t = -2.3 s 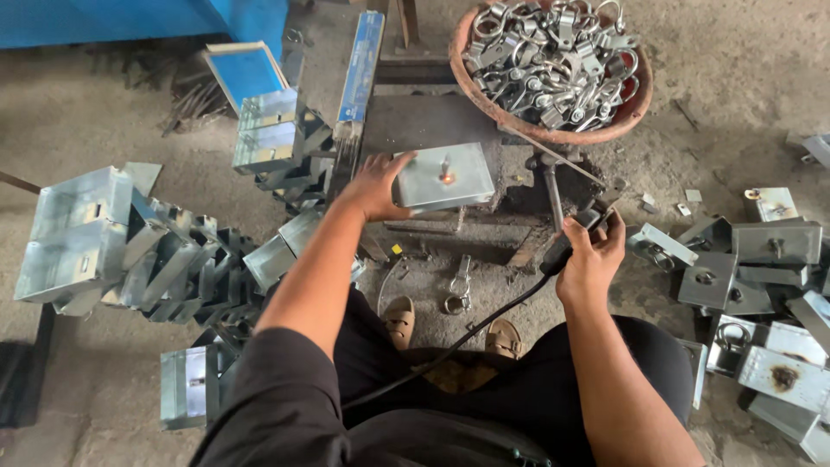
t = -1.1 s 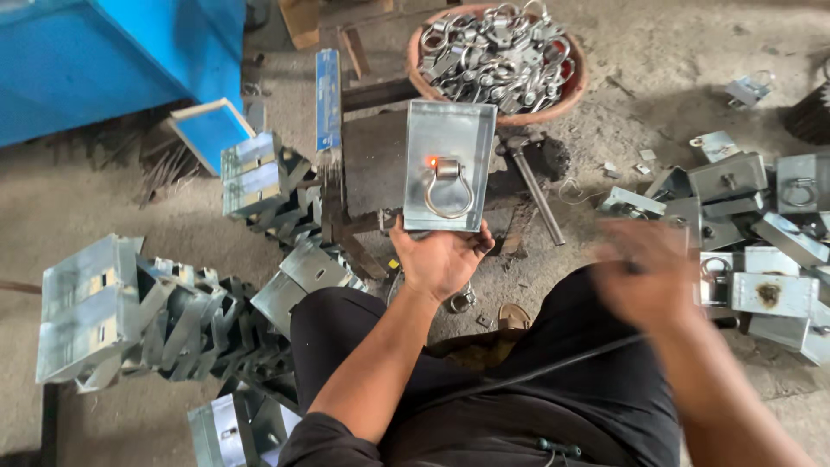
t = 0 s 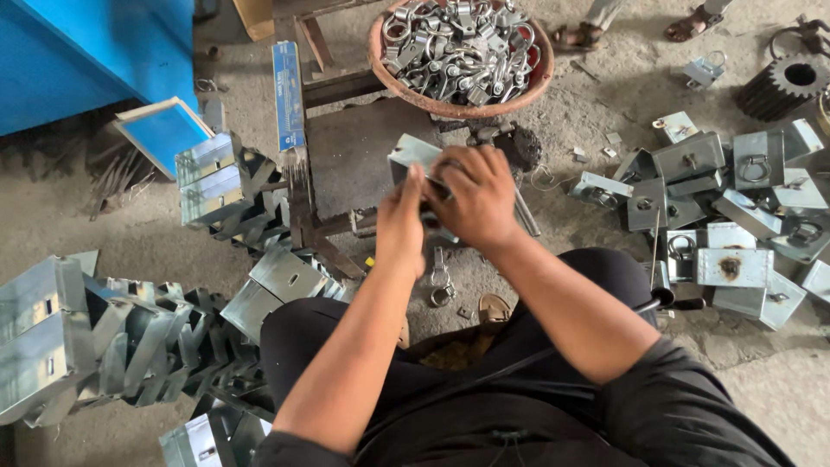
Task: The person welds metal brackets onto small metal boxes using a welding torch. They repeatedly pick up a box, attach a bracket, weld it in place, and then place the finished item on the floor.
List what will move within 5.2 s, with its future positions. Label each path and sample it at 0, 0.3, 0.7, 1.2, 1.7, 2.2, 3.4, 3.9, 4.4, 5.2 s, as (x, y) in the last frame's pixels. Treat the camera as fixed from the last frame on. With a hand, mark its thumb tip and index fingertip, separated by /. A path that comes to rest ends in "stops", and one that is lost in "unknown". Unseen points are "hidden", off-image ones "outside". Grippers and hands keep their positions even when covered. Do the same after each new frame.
metal box with ring bracket: (418, 175) (376, 164) (357, 164) (355, 163) (354, 162) (349, 163) (381, 163) (379, 174) stops
black welding electrode holder with cable: (668, 300) (668, 300) (668, 300) (668, 300) (668, 300) (668, 300) (668, 300) (666, 306) (646, 158) (477, 190)
steel ball-peen hammer: (523, 210) (485, 156) (491, 152) (460, 119) (434, 110) (436, 151) (509, 177) stops
left hand: (412, 181)/(427, 195) (352, 136)/(363, 148) (334, 128)/(341, 149) (331, 133)/(340, 156) (328, 132)/(337, 159) (335, 134)/(340, 153) (336, 159)/(353, 157) (340, 182)/(334, 188) (355, 207)/(343, 199) (354, 208)/(347, 203)
right hand: (424, 182)/(438, 170) (467, 164)/(484, 138) (495, 177)/(501, 142) (461, 156)/(471, 134) (439, 149)/(446, 139) (454, 179)/(449, 155) (623, 206)/(635, 193) (695, 294)/(662, 308) (627, 169)/(646, 147) (453, 213)/(471, 184)

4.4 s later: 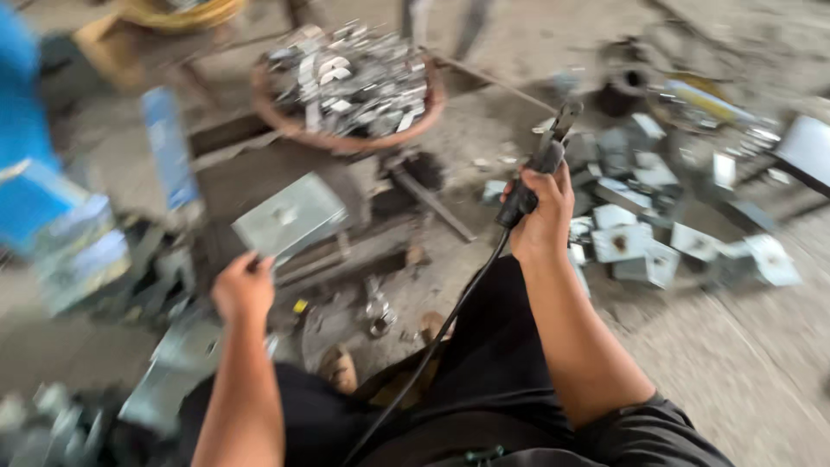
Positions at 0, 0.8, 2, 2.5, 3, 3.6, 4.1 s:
black welding electrode holder with cable: (538, 169) (393, 215) (394, 225) (391, 227) (392, 214) (336, 304) (321, 295)
left hand: (271, 258)/(254, 252) (270, 260)/(260, 255) (263, 255)/(254, 254) (312, 274)/(297, 271) (355, 310)/(339, 296) (399, 338)/(397, 317) (391, 342)/(392, 323)
right hand: (524, 181)/(536, 159) (376, 247)/(388, 214) (381, 247)/(387, 225) (379, 250)/(386, 229) (379, 235)/(389, 212) (322, 318)/(307, 284) (305, 314)/(287, 281)

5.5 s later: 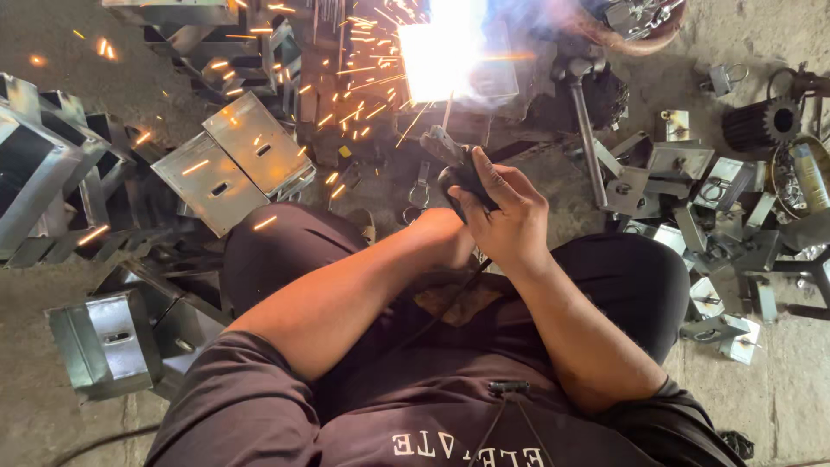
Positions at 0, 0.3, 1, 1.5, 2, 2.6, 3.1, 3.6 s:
metal box with ring bracket: (456, 62) (456, 62) (465, 67) (553, 141) outside hidden hidden hidden
black welding electrode holder with cable: (460, 175) (564, 152) (655, 308) (645, 324) (645, 324) hidden hidden hidden
open slotted metal box: (104, 342) (104, 342) hidden hidden hidden hidden (100, 320) (134, 274)
left hand: (463, 250)/(471, 242) (469, 256)/(472, 230) (416, 122)/(428, 12) (548, 145)/(589, 102) (721, 242)/(768, 231) (175, 187)/(174, 171) (144, 319)/(116, 324) (101, 294)/(109, 307)
right hand: (456, 192)/(474, 148) (547, 158)/(563, 140) (666, 311)/(655, 305) (665, 337)/(647, 352) (703, 361)/(685, 367) (728, 231)/(723, 240) unknown

